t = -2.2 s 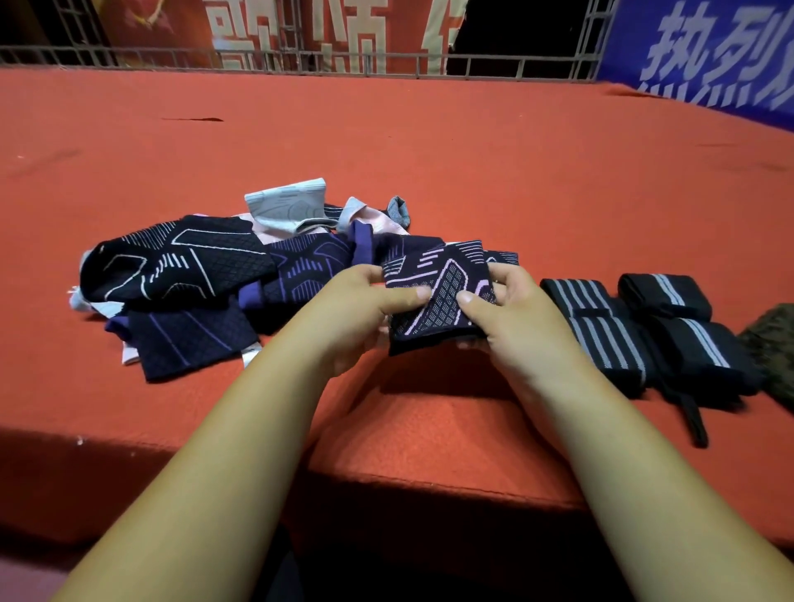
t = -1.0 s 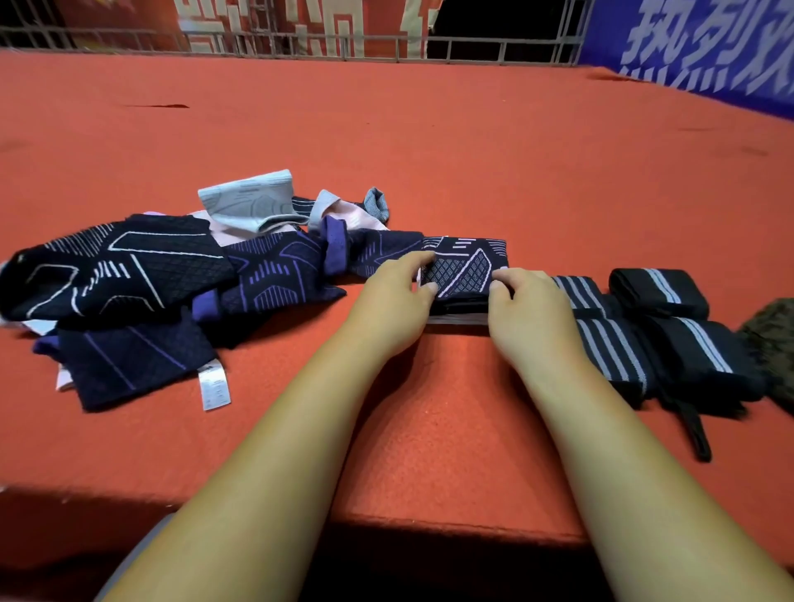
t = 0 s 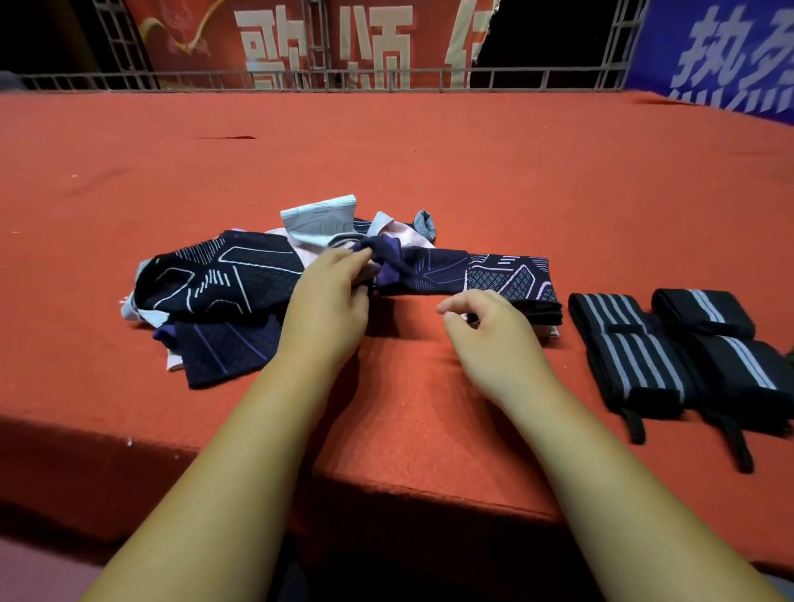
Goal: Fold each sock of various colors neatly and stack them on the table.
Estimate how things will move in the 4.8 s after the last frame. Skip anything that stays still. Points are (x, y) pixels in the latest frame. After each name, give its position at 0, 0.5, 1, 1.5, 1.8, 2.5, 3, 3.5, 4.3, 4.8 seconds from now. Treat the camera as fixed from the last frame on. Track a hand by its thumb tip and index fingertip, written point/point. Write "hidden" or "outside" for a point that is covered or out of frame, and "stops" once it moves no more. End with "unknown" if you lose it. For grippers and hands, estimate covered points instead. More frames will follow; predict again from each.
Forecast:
navy sock with purple pattern: (378, 259) (423, 304) (412, 306) (414, 304) (414, 308) (442, 301) (440, 306) (428, 304) (455, 319) (437, 317)
left hand: (357, 292)/(366, 253) (398, 289)/(404, 252) (385, 284)/(402, 284) (400, 282)/(394, 285) (401, 277)/(387, 280) (422, 275)/(406, 266) (401, 295)/(432, 258) (397, 250)/(402, 263) (425, 298)/(426, 314) (419, 294)/(402, 241)
right hand: (450, 315)/(437, 308) (434, 301)/(443, 288) (441, 314)/(430, 309) (450, 314)/(445, 306) (448, 313)/(463, 318) (473, 308)/(485, 308) (490, 301)/(480, 299) (473, 264)/(443, 276) (506, 264)/(479, 274) (468, 284)/(488, 255)

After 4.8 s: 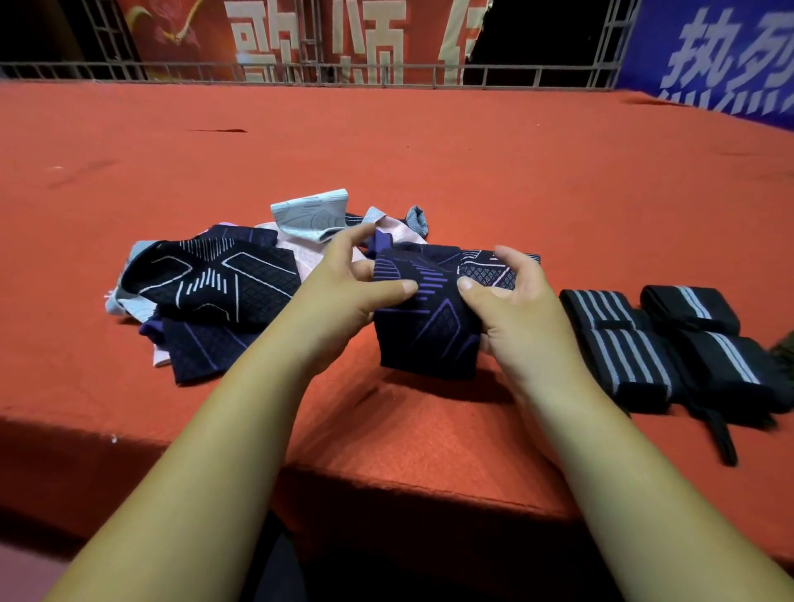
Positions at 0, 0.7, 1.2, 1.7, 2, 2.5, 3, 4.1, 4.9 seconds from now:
navy sock with purple pattern: (428, 313) (422, 314) (428, 313) (426, 320) (465, 314) (478, 271) (506, 269) stops
black sock with white pattern: (211, 282) (211, 282) (211, 282) (211, 282) (211, 282) (211, 282) (211, 282) (211, 282) (384, 291)
left hand: (410, 290)/(394, 236) (407, 287)/(415, 262) (416, 286)/(406, 275) (412, 272)/(407, 266) (444, 310)/(448, 315) (450, 274)/(450, 255) (476, 298)/(478, 271) (312, 331)/(305, 320) (366, 279)/(370, 239)
right hand: (459, 280)/(480, 251) (451, 291)/(450, 273) (463, 285)/(460, 277) (454, 296)/(449, 293) (492, 284)/(486, 299) (513, 289)/(521, 257) (552, 284)/(537, 263) (398, 316)/(383, 312) (376, 319)/(390, 287)

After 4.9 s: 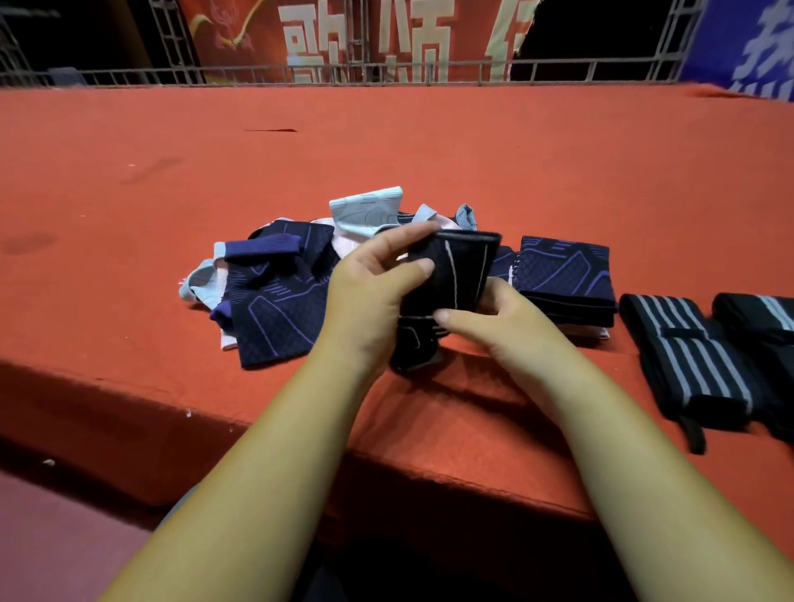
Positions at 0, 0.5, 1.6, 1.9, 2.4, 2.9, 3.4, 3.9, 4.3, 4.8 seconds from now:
black sock with white pattern: (440, 288) (473, 306) (497, 253) (517, 255) (513, 265) (502, 267) (452, 288) (430, 317) (441, 297) (446, 310)
left hand: (427, 275)/(433, 235) (465, 312)/(467, 299) (402, 261)/(400, 261) (461, 285)/(472, 276) (432, 306)/(430, 286) (446, 280)/(451, 273) (413, 273)/(436, 232) (402, 257)/(409, 282) (426, 283)/(414, 243) (435, 278)/(433, 251)
right hand: (436, 315)/(447, 283) (505, 268)/(498, 273) (550, 262)/(550, 251) (563, 258)/(563, 247) (562, 260)/(557, 249) (546, 256)/(552, 243) (499, 279)/(494, 273) (477, 270)/(457, 309) (479, 287)/(494, 266) (475, 286)/(476, 255)

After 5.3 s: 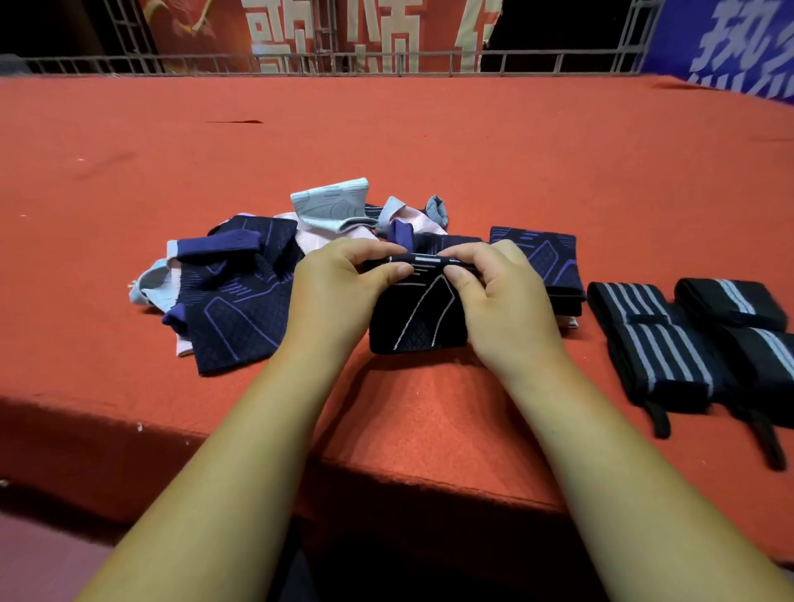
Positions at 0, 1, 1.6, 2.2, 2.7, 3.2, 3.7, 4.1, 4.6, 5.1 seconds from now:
black sock with white pattern: (419, 304) (439, 300) (482, 288) (496, 286) (494, 269) (526, 242) (549, 251) stops
pale pink sock: (319, 240) (319, 240) (319, 240) (319, 240) (319, 240) (319, 240) (319, 240) (319, 240) (319, 240) (346, 232)
left hand: (405, 270)/(404, 251) (405, 250)/(409, 259) (457, 258)/(421, 257) (443, 234)/(450, 261) (448, 262)/(439, 241) (467, 248)/(470, 233) (504, 269)/(499, 239) (512, 276)/(498, 250) (403, 279)/(403, 270) (363, 290)/(368, 250)
right hand: (452, 270)/(441, 257) (456, 254)/(469, 255) (508, 254)/(513, 265) (524, 245)/(504, 263) (502, 276)/(530, 229) (532, 275)/(526, 234) (575, 276)/(565, 251) (576, 274)/(563, 258) (501, 282)/(479, 272) (454, 306)/(437, 298)

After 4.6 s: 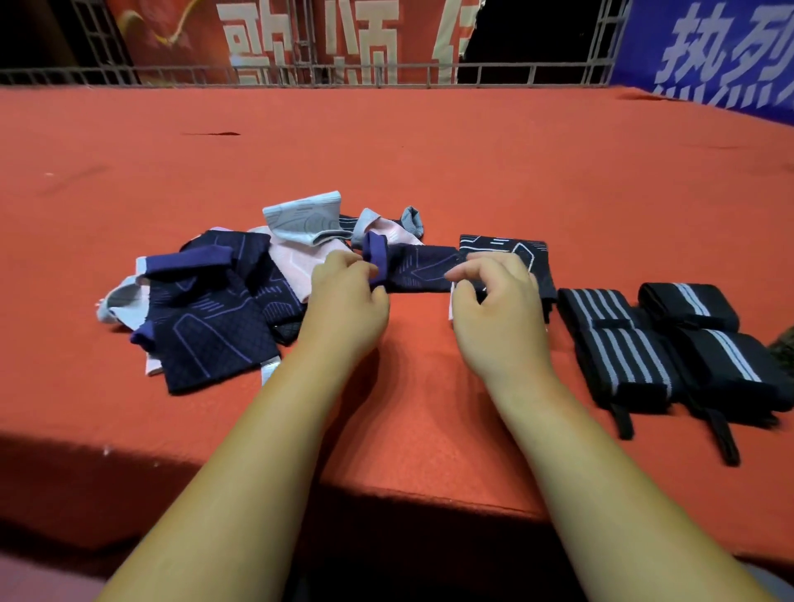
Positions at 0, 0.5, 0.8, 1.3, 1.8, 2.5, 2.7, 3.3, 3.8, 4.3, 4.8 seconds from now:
pale pink sock: (301, 262) (318, 251) (383, 274) (388, 272) (388, 314) (390, 312) (388, 308) (405, 306) (431, 315) (435, 310) (422, 294)
left hand: (374, 291)/(375, 282) (334, 303)/(339, 263) (360, 277)/(377, 238) (388, 305)/(393, 280) (371, 277)/(383, 276) (381, 286)/(380, 256) (382, 285)/(381, 255) (395, 275)/(394, 267) (408, 261)/(411, 264) (412, 261)/(417, 285) (395, 257)/(402, 261)
right hand: (467, 292)/(446, 282) (424, 316)/(406, 310) (386, 320)/(416, 261) (414, 284)/(415, 289) (422, 284)/(421, 266) (413, 290)/(412, 259) (414, 286)/(412, 257) (436, 281)/(430, 269) (459, 264)/(462, 259) (451, 274)/(459, 266) (435, 303)/(433, 290)

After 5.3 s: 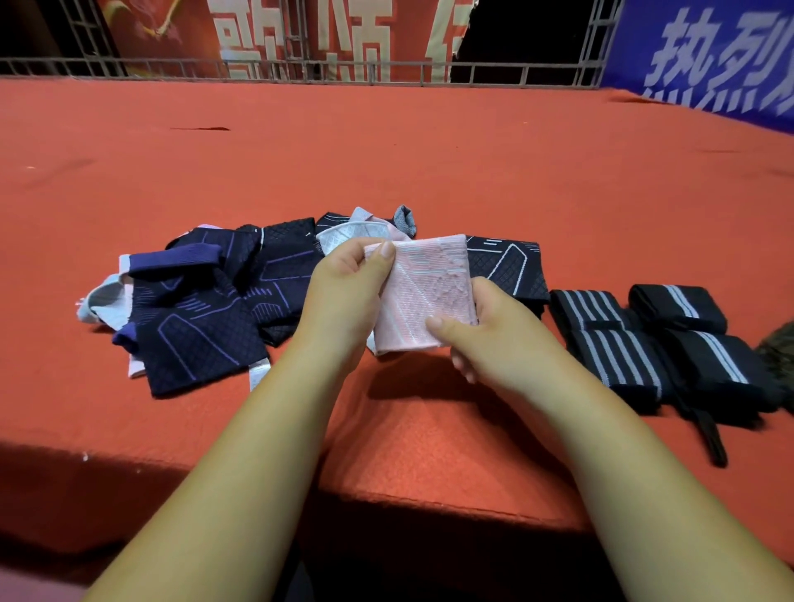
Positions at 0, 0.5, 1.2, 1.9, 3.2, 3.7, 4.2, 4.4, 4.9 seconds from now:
pale pink sock: (423, 293) (486, 233) (500, 254) (493, 249) stops
light blue sock: (351, 235) (351, 235) (351, 235) (384, 289) (410, 327) (395, 317) stops
left hand: (390, 246)/(402, 252) (444, 263)/(428, 230) (437, 281)/(448, 289) (390, 308)/(386, 314) (402, 291)/(397, 261) (394, 287)/(388, 250) (390, 280)/(389, 259) (389, 280)/(387, 264) (379, 273)/(372, 267)
right hand: (433, 316)/(444, 309) (515, 277)/(509, 247) (531, 278)/(544, 256) (428, 332)/(428, 303) (442, 275)/(435, 260) (428, 283)/(431, 253) (430, 282)/(428, 268) (431, 282)/(430, 272) (418, 283)/(429, 285)

